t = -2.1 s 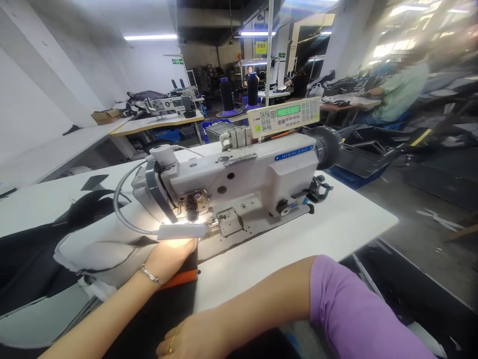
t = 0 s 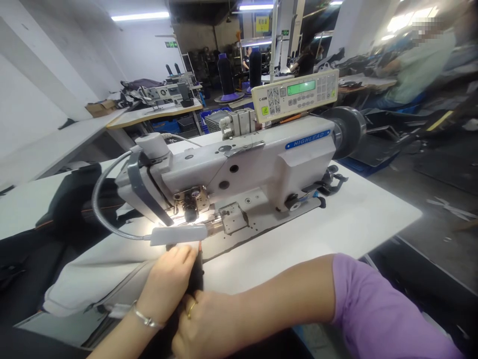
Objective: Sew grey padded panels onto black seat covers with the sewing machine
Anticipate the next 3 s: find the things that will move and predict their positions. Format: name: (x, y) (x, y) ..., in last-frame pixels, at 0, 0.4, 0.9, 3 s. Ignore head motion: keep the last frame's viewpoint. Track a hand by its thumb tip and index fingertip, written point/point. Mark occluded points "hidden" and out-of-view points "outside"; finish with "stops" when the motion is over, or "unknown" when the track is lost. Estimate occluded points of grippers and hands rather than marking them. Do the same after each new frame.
black seat cover with orange trim: (41, 259) (50, 252) (42, 256) outside
grey padded panel: (108, 274) (112, 260) (114, 251) (142, 260)
left hand: (186, 259)/(194, 254) (190, 249)/(198, 242) (184, 249)/(190, 244) (85, 321)/(90, 326)
right hand: (183, 333)/(194, 339) (188, 307)/(194, 315) (186, 301)/(193, 305) (163, 317)/(161, 288)

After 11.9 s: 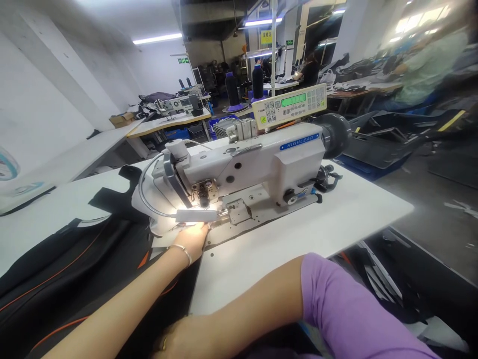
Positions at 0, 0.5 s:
black seat cover with orange trim: (86, 277) (81, 289)
left hand: (196, 242)/(209, 230) (186, 255)/(202, 246)

